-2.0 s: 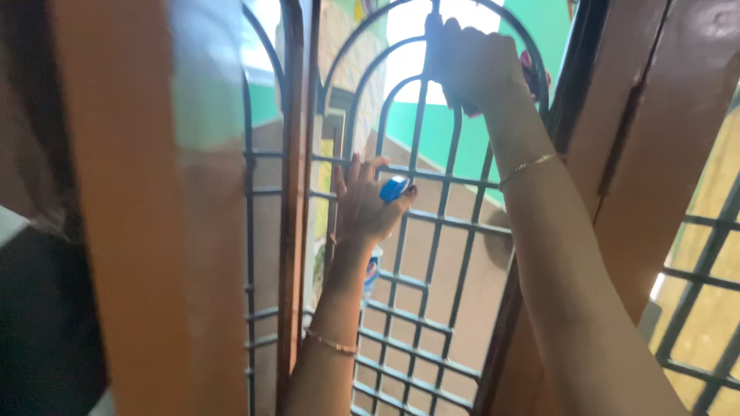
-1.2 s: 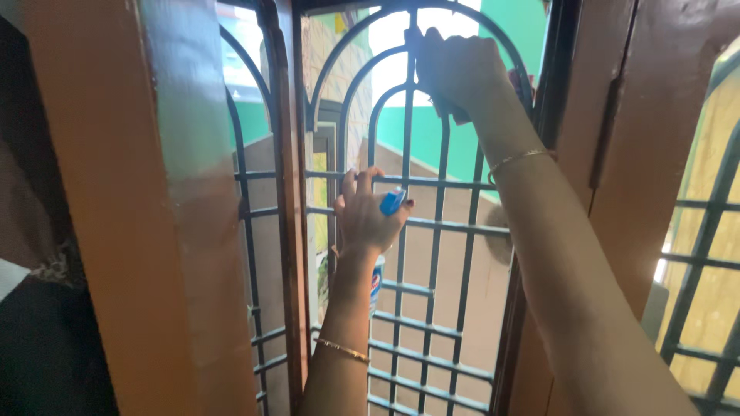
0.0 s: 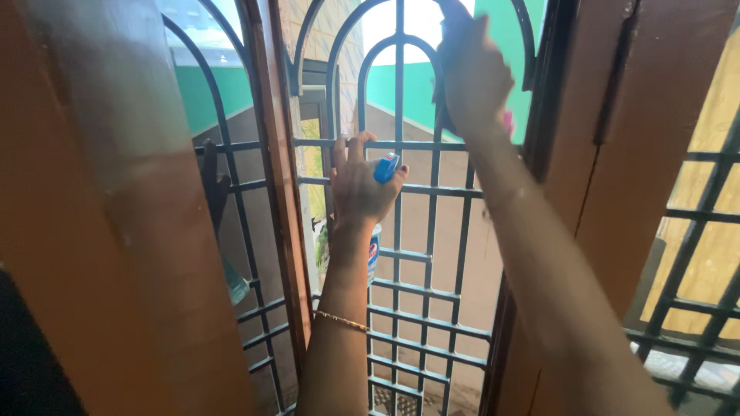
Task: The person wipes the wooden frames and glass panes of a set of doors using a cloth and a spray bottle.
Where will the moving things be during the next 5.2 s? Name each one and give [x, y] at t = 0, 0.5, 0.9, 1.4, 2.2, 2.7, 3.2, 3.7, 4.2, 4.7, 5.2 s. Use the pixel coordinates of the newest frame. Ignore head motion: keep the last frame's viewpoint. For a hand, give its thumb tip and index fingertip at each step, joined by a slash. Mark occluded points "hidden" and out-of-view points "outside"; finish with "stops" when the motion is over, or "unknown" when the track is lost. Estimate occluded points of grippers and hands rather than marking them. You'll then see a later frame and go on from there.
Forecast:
purple cloth: [453, 52] [449, 55] [453, 56] [509, 72] [507, 90] [453, 80] [547, 9] outside outside outside outside
right hand: [449, 46]/[469, 43] [436, 7]/outside [452, 45]/[467, 42] [442, 27]/[462, 5] [450, 37]/[458, 3] [447, 69]/[472, 58] outside outside outside outside outside

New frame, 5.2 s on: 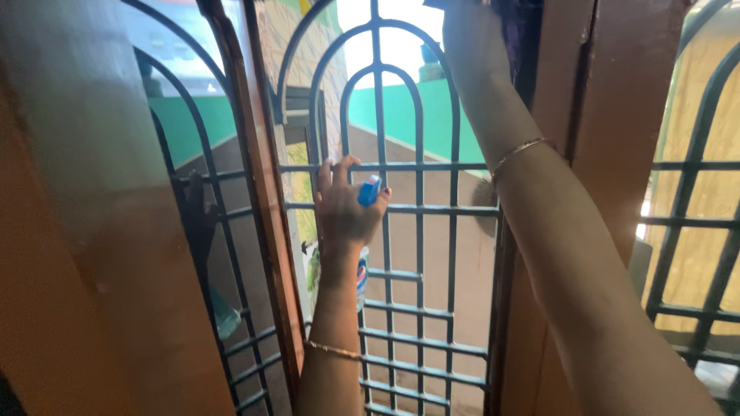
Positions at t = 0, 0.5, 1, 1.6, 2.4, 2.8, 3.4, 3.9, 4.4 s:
purple cloth: [515, 29] [502, 2] [501, 59] [405, 65] [428, 94] [405, 99] [447, 106] [412, 97] [409, 111]
right hand: [456, 28]/[456, 11] [443, 19]/[439, 7] [430, 72]/[431, 44] [404, 56]/[419, 44] [383, 95]/[389, 65] [384, 91]/[397, 80] [386, 87]/[392, 67] [400, 107]/[410, 75] [408, 129]/[422, 85]

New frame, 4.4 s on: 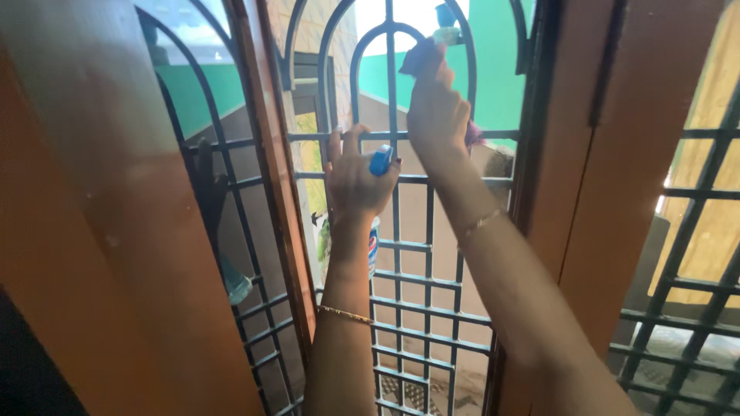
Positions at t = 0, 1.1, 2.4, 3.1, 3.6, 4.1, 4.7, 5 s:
purple cloth: [428, 69] [432, 117] [443, 133] [445, 134] [485, 122] [479, 133] [481, 156] [509, 139]
right hand: [427, 90]/[444, 40] [413, 163]/[403, 122] [410, 159]/[412, 131] [422, 161]/[410, 125] [452, 146]/[449, 134] [451, 152]/[443, 128] [462, 182]/[454, 141] [490, 144]/[487, 117]

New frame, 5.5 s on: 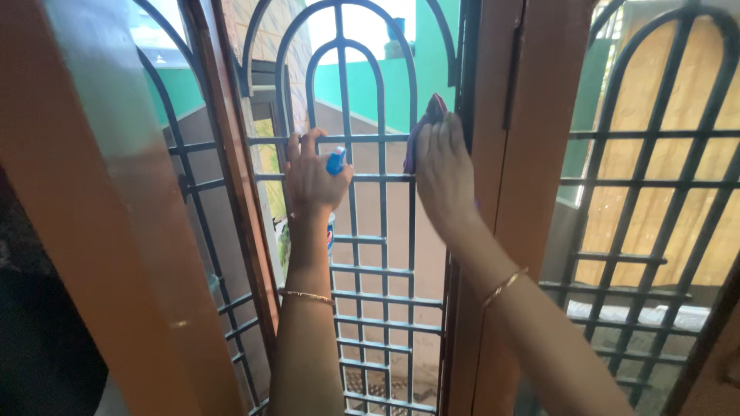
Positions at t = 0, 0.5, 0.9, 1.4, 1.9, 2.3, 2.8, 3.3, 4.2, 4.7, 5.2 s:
purple cloth: [428, 133] [413, 128] [422, 110] [403, 79] [385, 99] [391, 131] [344, 122] [319, 133] [340, 121] [319, 121] [332, 130]
clear spray bottle with blue trigger: [331, 231] [330, 223] [331, 224] [330, 220] [326, 230] [323, 239] [307, 248] [308, 251] [308, 252] [326, 257] [328, 262]
left hand: [346, 165]/[341, 162] [343, 158]/[340, 158] [345, 160]/[339, 151] [344, 162]/[339, 159] [342, 164]/[337, 161] [342, 169]/[338, 164] [317, 176]/[291, 162] [314, 181]/[308, 171] [315, 184]/[306, 187] [316, 192]/[314, 194] [318, 196]/[314, 194]
right hand: [424, 148]/[425, 128] [411, 130]/[417, 128] [423, 135]/[416, 91] [352, 63]/[344, 20] [358, 114]/[351, 96] [348, 159]/[339, 117] [297, 130]/[290, 116] [278, 141]/[274, 133] [286, 125]/[279, 116] [268, 125]/[258, 117] [287, 143]/[279, 130]

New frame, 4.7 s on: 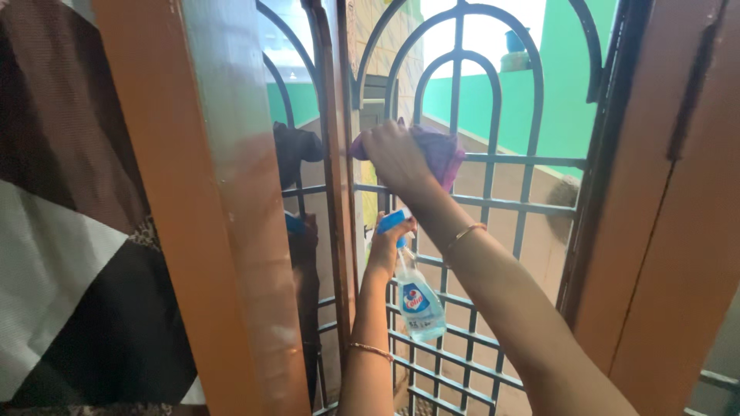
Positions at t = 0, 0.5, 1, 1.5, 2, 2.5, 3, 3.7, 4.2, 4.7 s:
purple cloth: [425, 153] [441, 164] [433, 154] [451, 171] [470, 160] [546, 171] [489, 157] [529, 159] [516, 207] [517, 195]
right hand: [377, 153]/[369, 145] [395, 173]/[389, 160] [388, 162]/[384, 153] [414, 173]/[412, 164] [416, 167]/[413, 160] [499, 173]/[492, 154] [432, 160]/[433, 152] [542, 184]/[537, 168] [486, 221]/[490, 203] [513, 220]/[510, 207]

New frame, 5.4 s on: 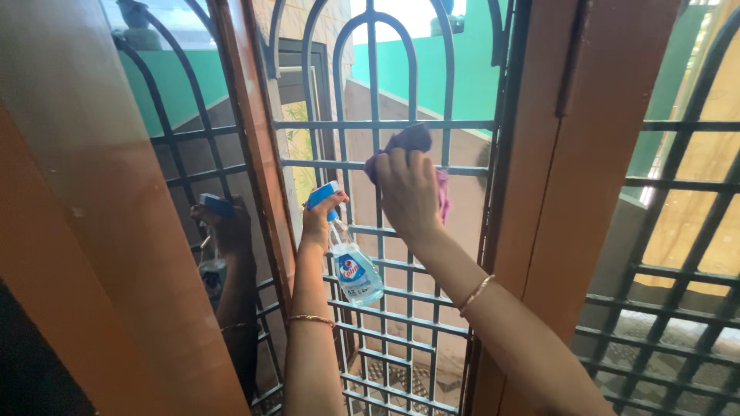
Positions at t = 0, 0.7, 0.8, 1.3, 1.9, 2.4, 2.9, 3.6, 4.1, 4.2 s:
purple cloth: [409, 156] [384, 160] [378, 161] [332, 168] [321, 171] [274, 89] [290, 16] [279, 13] [292, 17] [292, 15]
clear spray bottle with blue trigger: [350, 259] [347, 261] [350, 263] [352, 267] [347, 269] [343, 260] [333, 252] stops
left hand: [339, 194]/[336, 192] [336, 196]/[332, 195] [338, 197]/[335, 195] [329, 200]/[334, 197] [321, 196]/[325, 193] [331, 193]/[334, 195] [323, 187]/[327, 188] stops
right hand: [396, 180]/[389, 169] [375, 182]/[372, 173] [362, 182]/[358, 172] [319, 181]/[313, 172] [286, 169]/[284, 161] [275, 95]/[264, 89] [243, 42]/outside [235, 30]/[250, 9] [266, 30]/[267, 22] [266, 25]/[266, 15]

